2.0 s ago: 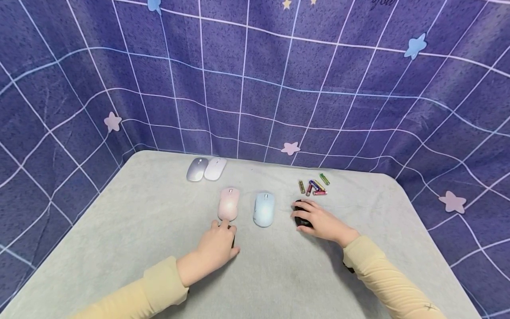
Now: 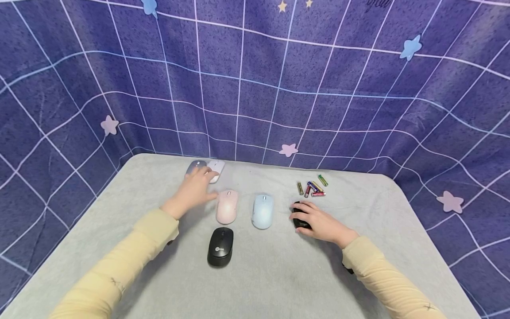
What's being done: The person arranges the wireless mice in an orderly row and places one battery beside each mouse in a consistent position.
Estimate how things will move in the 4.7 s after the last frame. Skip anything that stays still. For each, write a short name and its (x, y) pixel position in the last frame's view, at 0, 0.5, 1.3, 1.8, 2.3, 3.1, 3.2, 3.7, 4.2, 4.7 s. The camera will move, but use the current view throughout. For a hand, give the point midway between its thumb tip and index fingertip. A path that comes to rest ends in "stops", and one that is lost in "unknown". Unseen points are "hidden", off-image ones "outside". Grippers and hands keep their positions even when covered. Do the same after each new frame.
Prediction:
left hand: (212, 183) (200, 173) (197, 166) (198, 168) (199, 168) (196, 170) (197, 170) (196, 172) (194, 172) (197, 169)

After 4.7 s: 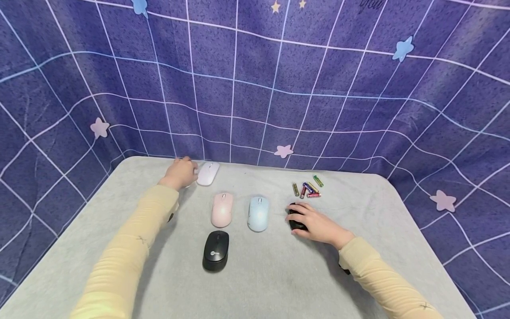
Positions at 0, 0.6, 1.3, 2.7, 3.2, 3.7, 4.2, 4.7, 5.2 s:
silver wireless mouse: (194, 172) (199, 172) (213, 180) (248, 222) (256, 240) (259, 251) (258, 254) stops
left hand: (191, 171) (197, 170) (213, 176) (251, 220) (259, 237) (262, 247) (264, 250) stops

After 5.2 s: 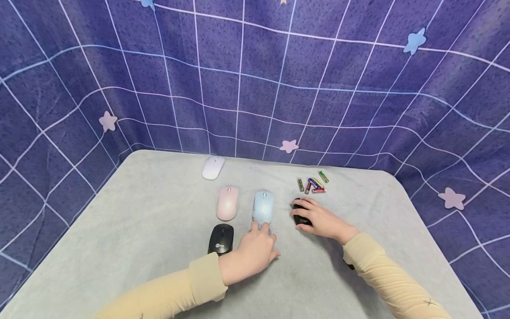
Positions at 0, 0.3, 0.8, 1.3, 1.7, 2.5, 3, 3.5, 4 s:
left hand: (270, 246) (269, 242) (263, 221) (244, 195) (234, 183) (221, 166) (216, 164) (215, 166) (219, 168)

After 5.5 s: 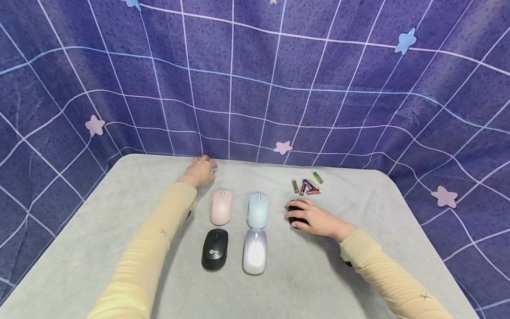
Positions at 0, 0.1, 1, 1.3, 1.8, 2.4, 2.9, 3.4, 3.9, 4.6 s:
white wireless mouse: (212, 171) (212, 171) (217, 163) (222, 161) (234, 165) (254, 183) (266, 198) (281, 218) (293, 228) (299, 240)
left hand: (210, 171) (210, 171) (218, 167) (223, 167) (237, 175) (257, 192) (270, 208) (284, 225) (296, 240) (303, 252)

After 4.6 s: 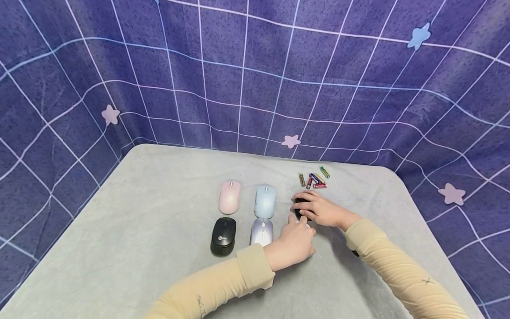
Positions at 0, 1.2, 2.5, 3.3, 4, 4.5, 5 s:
white wireless mouse: (305, 230) (300, 244) (311, 246) stops
left hand: (309, 243) (295, 239) (305, 249) (291, 231) (252, 209) (239, 203) (235, 206)

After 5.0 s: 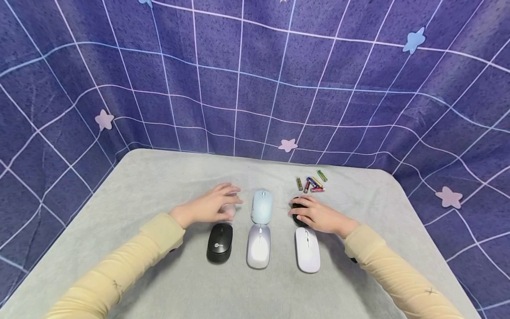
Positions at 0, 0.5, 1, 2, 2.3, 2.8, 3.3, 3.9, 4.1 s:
right hand: (288, 215) (288, 215) (290, 212) (292, 189) stops

